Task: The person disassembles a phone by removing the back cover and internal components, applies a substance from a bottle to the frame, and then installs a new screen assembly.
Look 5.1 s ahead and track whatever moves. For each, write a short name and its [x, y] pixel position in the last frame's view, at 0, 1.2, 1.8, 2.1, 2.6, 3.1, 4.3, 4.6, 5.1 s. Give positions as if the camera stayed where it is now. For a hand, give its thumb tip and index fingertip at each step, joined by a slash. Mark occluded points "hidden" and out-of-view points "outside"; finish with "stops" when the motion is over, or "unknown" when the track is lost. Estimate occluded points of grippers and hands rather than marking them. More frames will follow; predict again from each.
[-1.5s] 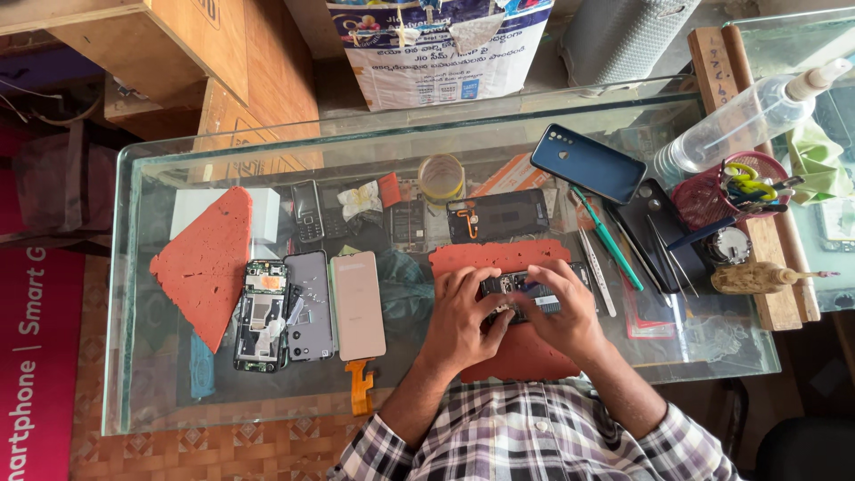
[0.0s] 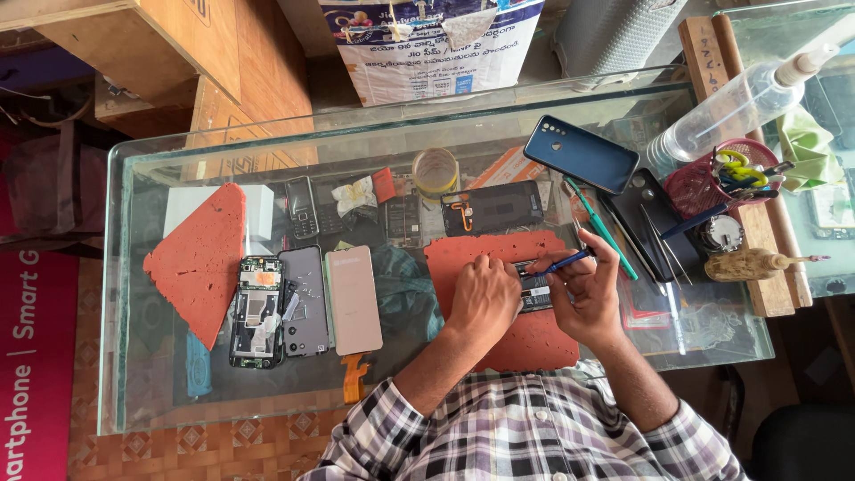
opened black phone: [537, 289] [528, 287] [530, 287] [527, 287] [526, 284] [526, 285] [527, 283] [529, 284] [513, 284]
blue pry tool: [566, 262] [534, 254] [520, 274] [520, 271] [521, 258] [523, 251] [528, 268] [524, 270] hidden
left hand: [508, 290]/[498, 280] [481, 269]/[476, 263] [480, 271]/[478, 261] [479, 269]/[476, 262] [481, 267]/[477, 260] [481, 266]/[478, 260] [480, 266]/[477, 260] [479, 266]/[476, 261] [495, 275]/[478, 262]
right hand: [551, 276]/[579, 233] [523, 269]/[553, 244] [509, 285]/[514, 267] [515, 283]/[526, 257] [522, 265]/[523, 245] [510, 261]/[528, 230] [505, 275]/[524, 242] [515, 274]/[519, 251] [504, 261]/[506, 236]

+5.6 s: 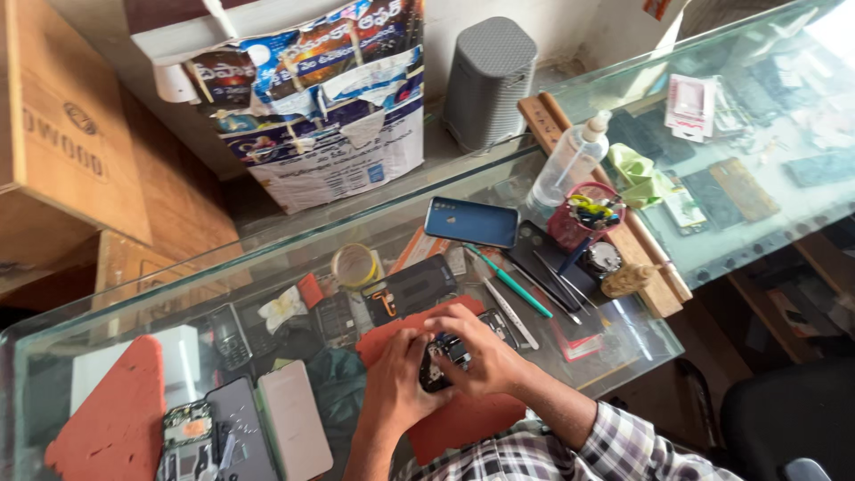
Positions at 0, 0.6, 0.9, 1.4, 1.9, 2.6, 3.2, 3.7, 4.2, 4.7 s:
opened black phone: [468, 350] [466, 339] [445, 303] [444, 289] stops
blue pry tool: hidden [465, 329] [464, 294] [462, 243] [485, 263] stops
orange and white Mercury packet: hidden hidden [502, 76] [502, 76] [344, 284] [351, 276] [424, 412] [272, 444] [333, 384] [336, 381]
replacement screen with green backing: hidden hidden hidden hidden hidden hidden hidden [485, 333] [474, 353] [456, 378]
left hand: [456, 389]/[431, 334] [449, 379]/[431, 319] [431, 357]/[374, 308] [416, 378]/[384, 344] [401, 395]/[375, 369] [389, 388]/[369, 365] [473, 426]/[372, 388] [314, 417]/[231, 374] [389, 360]/[363, 335] [374, 371]/[391, 347]
right hand: [444, 356]/[436, 325] [470, 378]/[438, 314] [455, 337]/[439, 277] [471, 256]/[465, 240] [376, 267]/[402, 238] [381, 255]/[394, 247] [454, 330]/[427, 339] [508, 317]/[501, 300] [515, 376]/[497, 370] [487, 375]/[487, 378]

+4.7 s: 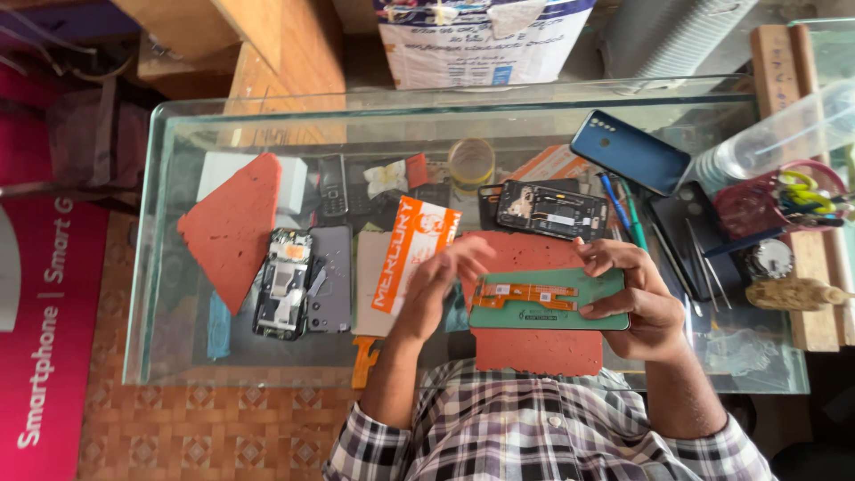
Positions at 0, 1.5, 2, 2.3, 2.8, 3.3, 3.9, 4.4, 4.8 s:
replacement screen with green backing: [549, 299] [625, 247] [682, 250] [671, 251] [663, 253] [656, 260] [590, 308] [596, 312] [592, 288]
phone frame with green circuit board: [283, 283] [288, 267] [288, 274] [289, 270] [270, 268] [365, 294] [510, 303] [517, 309] [527, 315]
left hand: [460, 261]/[481, 247] [304, 264]/[263, 242] [295, 259]/[263, 243] [316, 273]/[269, 241] [292, 264]/[245, 237] [357, 300]/[327, 226] [488, 310]/[477, 233] [508, 328]/[497, 245] [517, 331]/[508, 249]
right hand: [583, 309]/[586, 312] [658, 279]/[594, 232] [714, 285]/[660, 234] [704, 283]/[640, 237] [697, 287]/[631, 238] [686, 294]/[619, 242] [595, 369]/[596, 288] [606, 370]/[604, 282] [593, 348]/[598, 268]

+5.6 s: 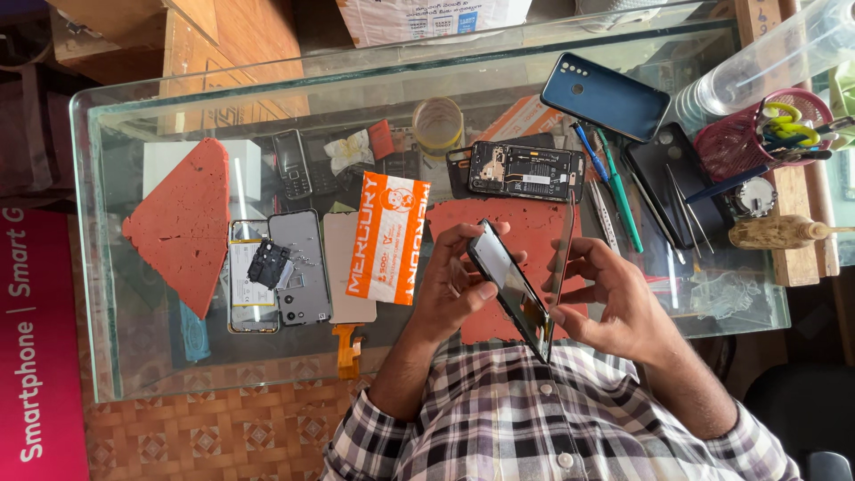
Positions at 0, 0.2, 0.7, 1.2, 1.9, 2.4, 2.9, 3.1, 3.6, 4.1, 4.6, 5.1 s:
replacement screen with green backing: [562, 261] [562, 261] [536, 273] [523, 277] [499, 272] [496, 270] hidden hidden hidden [548, 238] [556, 284] [564, 292]
phone frame with green circuit board: [512, 291] [515, 292] [516, 289] [508, 283] [492, 284] [487, 281] [518, 238] [508, 240] [498, 264] [535, 278] [556, 294] [562, 300]
left hand: [492, 286]/[480, 230] [497, 291]/[485, 233] [509, 294]/[498, 227] [512, 302]/[487, 219] [459, 250]/[449, 204] [438, 237]/[451, 210] [459, 235]/[429, 193] [451, 237]/[408, 196] [497, 257]/[503, 228] [533, 291]/[524, 266] [539, 313]/[538, 277] [540, 317]/[544, 283]
right hand: [553, 312]/[557, 247] [552, 313]/[556, 248] [546, 329]/[542, 259] [536, 345]/[530, 270] [538, 332]/[520, 280] [543, 319]/[547, 295] [553, 282]/[568, 237] [542, 294]/[545, 268] [530, 296]/[540, 291] [554, 282]/[569, 235] [562, 308]/[576, 267] [559, 308]/[580, 269]

